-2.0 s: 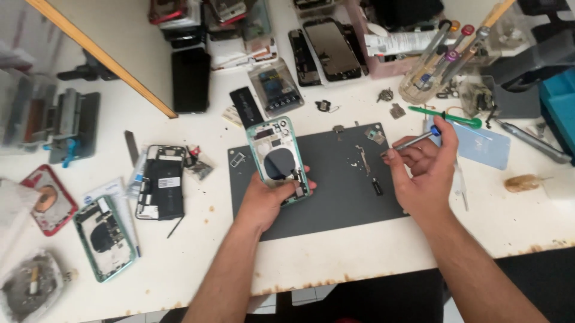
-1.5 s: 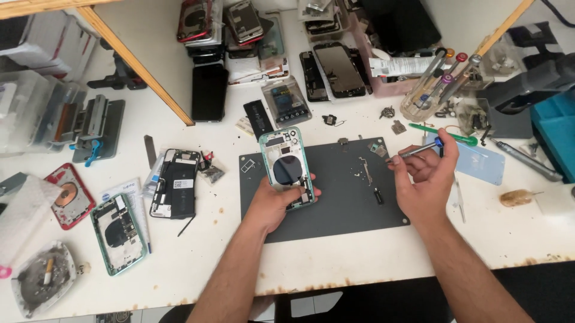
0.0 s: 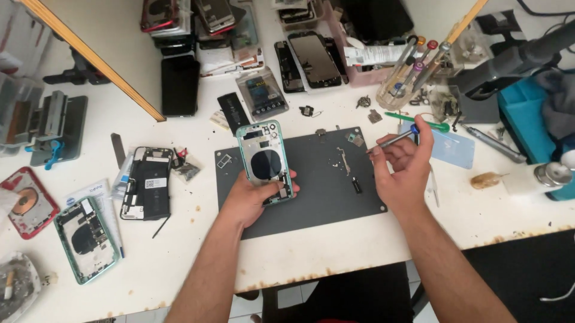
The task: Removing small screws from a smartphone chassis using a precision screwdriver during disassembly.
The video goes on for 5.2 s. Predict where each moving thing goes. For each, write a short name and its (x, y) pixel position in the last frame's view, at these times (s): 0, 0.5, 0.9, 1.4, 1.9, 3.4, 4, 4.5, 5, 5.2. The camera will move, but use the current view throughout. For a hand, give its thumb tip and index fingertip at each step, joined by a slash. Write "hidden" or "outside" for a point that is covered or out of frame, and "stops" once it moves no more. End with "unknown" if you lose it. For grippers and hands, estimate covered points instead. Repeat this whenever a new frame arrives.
blue-capped precision screwdriver: (395, 139) (391, 141) (397, 142) (392, 143) (374, 147) hidden (389, 132) (415, 130) (425, 103) (430, 90)
left hand: (289, 191)/(288, 170) (285, 186)/(283, 167) (287, 186)/(286, 166) (290, 180)/(289, 159) (288, 176)/(286, 157) (292, 176)/(294, 158) stops
right hand: (378, 150)/(420, 118) (375, 153)/(414, 118) (380, 154)/(421, 118) (376, 156)/(412, 120) (363, 160)/(388, 125) (384, 282)/(361, 256) (387, 126)/(379, 123) (425, 119)/(413, 109) (543, 72)/(538, 62) (432, 101)/(427, 87)

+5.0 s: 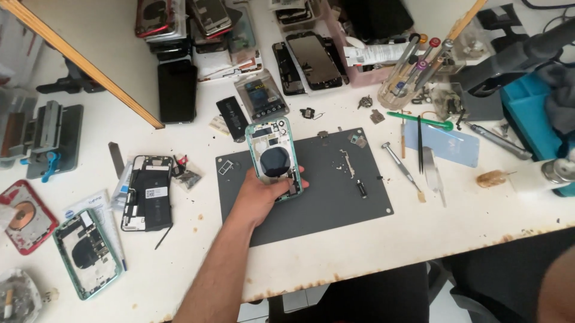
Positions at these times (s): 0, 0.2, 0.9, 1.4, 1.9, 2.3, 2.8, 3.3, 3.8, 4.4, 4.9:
blue-capped precision screwdriver: (431, 104) (437, 91) (374, 123) (371, 126) (372, 127) (378, 125) (387, 119) (388, 122) (389, 121) (372, 130) (375, 128)
right hand: (555, 70)/(549, 60) (439, 102)/(433, 87) (361, 138)/(396, 96) (357, 141)/(382, 101) (359, 142)/(385, 101) (361, 139)/(392, 100) (370, 131)/(407, 96) (370, 134)/(412, 96) (371, 133)/(411, 96) (359, 143)/(383, 106) (361, 141)/(388, 104)

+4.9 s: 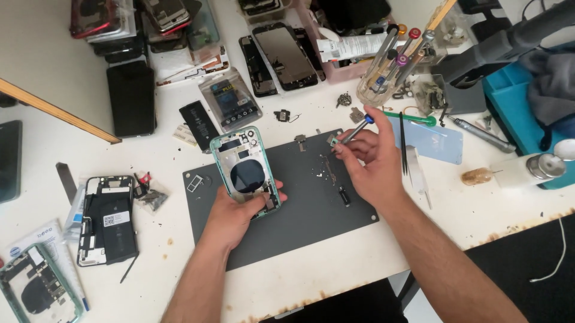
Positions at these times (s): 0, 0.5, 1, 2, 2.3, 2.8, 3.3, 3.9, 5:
mint green phone chassis: (246, 174) (245, 175) (243, 173) (241, 173) (239, 173) (231, 176) stops
blue-capped precision screwdriver: (353, 133) (347, 136) (345, 138) (349, 136) (350, 134) (340, 160) (359, 128) (351, 130) (336, 154)
left hand: (275, 199)/(274, 181) (275, 199)/(273, 179) (277, 198)/(271, 177) (270, 197)/(268, 177) (272, 197)/(266, 176) (268, 199)/(261, 175) (273, 198)/(261, 173) (272, 195)/(264, 174) (271, 195)/(259, 173)
right hand: (339, 148)/(366, 107) (335, 151)/(359, 109) (332, 154)/(357, 109) (335, 151)/(365, 107) (336, 151)/(368, 106) (333, 170)/(324, 159) (345, 142)/(350, 120) (338, 144)/(362, 103) (334, 166)/(330, 161)

